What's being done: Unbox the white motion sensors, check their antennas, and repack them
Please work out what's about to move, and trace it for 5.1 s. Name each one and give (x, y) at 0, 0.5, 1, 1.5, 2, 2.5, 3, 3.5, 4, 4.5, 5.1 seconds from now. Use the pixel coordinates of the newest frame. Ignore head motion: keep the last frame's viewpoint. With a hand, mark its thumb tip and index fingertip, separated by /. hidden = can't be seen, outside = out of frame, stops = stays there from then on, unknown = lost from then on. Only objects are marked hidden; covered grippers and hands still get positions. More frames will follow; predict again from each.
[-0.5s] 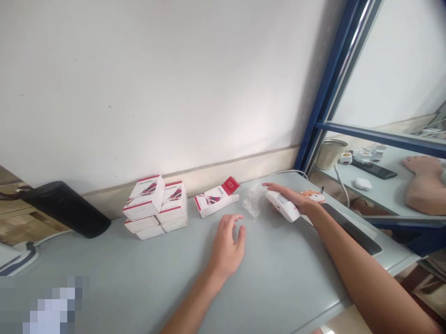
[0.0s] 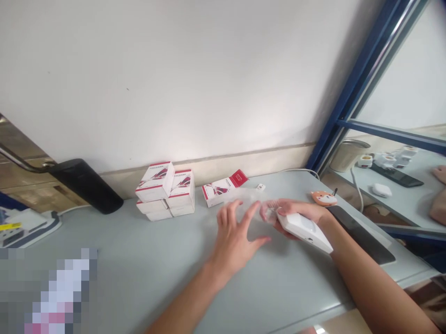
white motion sensor: (305, 231) (279, 226) (272, 189) (267, 187) (265, 203) (268, 209) (268, 220) (271, 212) (268, 227) (261, 209) (240, 202)
clear plastic bag: (256, 203) (237, 202) (237, 202) (237, 203) (234, 197) (236, 204) (233, 206) (228, 203) (235, 203) (231, 196) (248, 188)
left hand: (262, 233)/(259, 206) (226, 216)/(246, 207) (233, 210)/(238, 204) (233, 207)/(237, 199) (227, 202)/(228, 190) (232, 209)/(243, 202) (239, 211)/(235, 208) (233, 211)/(237, 203) (233, 210)/(237, 201) (235, 213)/(245, 204) (239, 205)/(229, 196)
right hand: (277, 214)/(265, 219) (257, 201)/(257, 208) (285, 167)/(284, 179) (270, 184)/(285, 173) (260, 195)/(258, 193) (260, 196)/(258, 197) (259, 205)/(254, 206) (264, 199)/(258, 196) (255, 210)/(244, 199) (253, 192)/(250, 197) (245, 204)/(252, 204)

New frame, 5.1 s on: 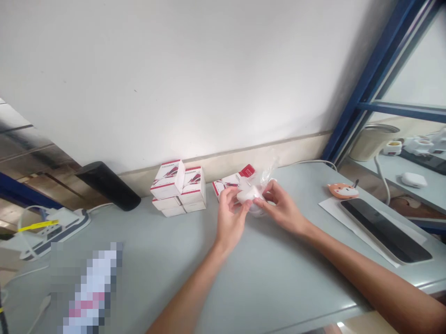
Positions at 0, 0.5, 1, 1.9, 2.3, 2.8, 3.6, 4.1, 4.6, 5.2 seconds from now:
clear plastic bag: (259, 182) (266, 181) (252, 177) (246, 180) (248, 184) (246, 183) (249, 190) (248, 195) stops
left hand: (250, 200)/(239, 190) (255, 205)/(245, 186) (245, 197)/(244, 189) (242, 196)/(248, 192) (243, 198)/(240, 185) (246, 200)/(240, 187) (254, 215)/(248, 195) (255, 208)/(242, 188) (256, 209)/(247, 194) (257, 207)/(251, 193)
right hand: (256, 199)/(263, 198) (260, 200)/(264, 203) (260, 197)/(259, 192) (258, 195)/(259, 189) (257, 199)/(256, 186) (262, 193)/(262, 180) (253, 208)/(253, 201) (255, 203)/(251, 188) (256, 201)/(252, 193) (262, 189)/(261, 189)

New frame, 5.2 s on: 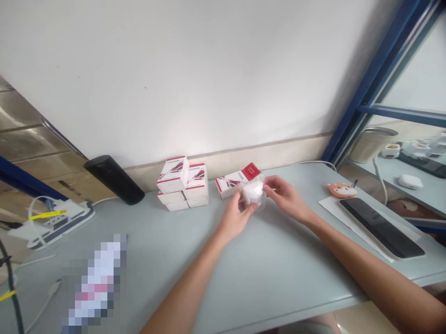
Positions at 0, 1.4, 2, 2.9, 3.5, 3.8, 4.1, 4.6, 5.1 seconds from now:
white motion sensor: (252, 193) (243, 191) (233, 188) (256, 190) (246, 193) (245, 195) (248, 198) (250, 186) (244, 195)
clear plastic bag: (253, 192) (246, 192) (242, 188) (257, 188) (246, 192) (245, 194) (248, 195) (250, 186) (247, 194)
left hand: (259, 202)/(253, 190) (238, 186)/(242, 183) (241, 189)/(235, 182) (250, 199)/(243, 187) (236, 190)/(236, 200) (237, 187)/(236, 201) (237, 188)/(238, 190) (242, 192)/(238, 194) (233, 182)/(239, 196)
right hand: (264, 185)/(263, 186) (255, 197)/(256, 200) (271, 182)/(252, 185) (273, 176)/(279, 187) (264, 181)/(270, 193) (262, 186)/(268, 194) (265, 185)/(269, 194) (266, 184)/(272, 191) (255, 206)/(258, 191)

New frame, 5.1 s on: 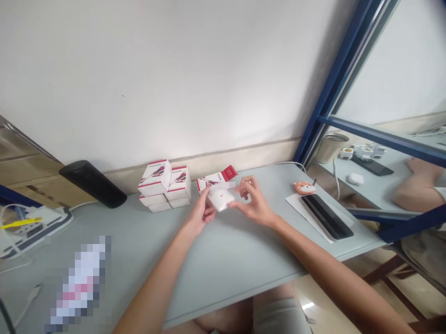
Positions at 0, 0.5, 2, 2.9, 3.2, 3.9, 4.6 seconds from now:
white motion sensor: (221, 197) (237, 182) hidden hidden hidden hidden hidden
clear plastic bag: (224, 196) (236, 182) hidden hidden hidden hidden hidden
white and red cardboard box: (213, 182) (213, 182) (224, 200) (232, 201) (227, 203) stops
left hand: (211, 185)/(217, 198) (218, 179)/(226, 180) (215, 197)/(219, 196) (232, 211)/(227, 199) (228, 205)/(221, 186) (228, 209)/(213, 198) (230, 211)/(216, 199)
right hand: (228, 207)/(232, 193) (233, 203)/(243, 166) (238, 205)/(230, 187) (242, 196)/(242, 197) (242, 189)/(235, 180) (235, 195)/(229, 192) (253, 208)/(226, 203)

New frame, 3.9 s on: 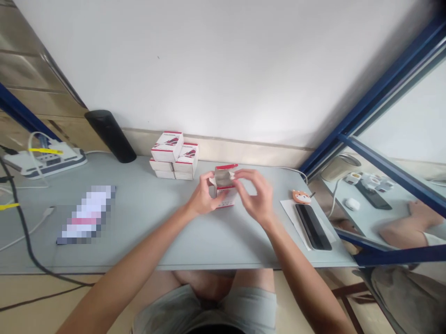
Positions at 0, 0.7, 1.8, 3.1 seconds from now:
small white mounting bracket: (253, 174) (253, 174) hidden (225, 183)
left hand: (226, 193)/(215, 179) (227, 194)/(218, 180) (225, 193)/(223, 176) (224, 193)/(221, 171)
right hand: (236, 181)/(232, 177) (249, 197)/(226, 185) (230, 178)/(225, 182) (237, 182)/(236, 173)

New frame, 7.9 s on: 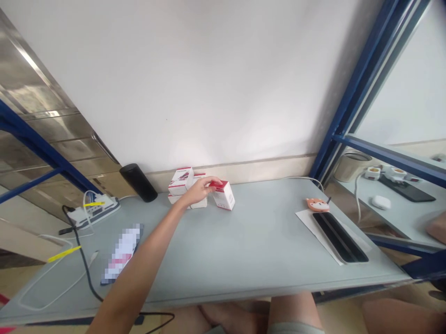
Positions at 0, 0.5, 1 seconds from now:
white and red cardboard box: (223, 195) (224, 193) (208, 178)
left hand: (216, 186)/(223, 186) (234, 204)/(226, 186) (196, 174)/(208, 172)

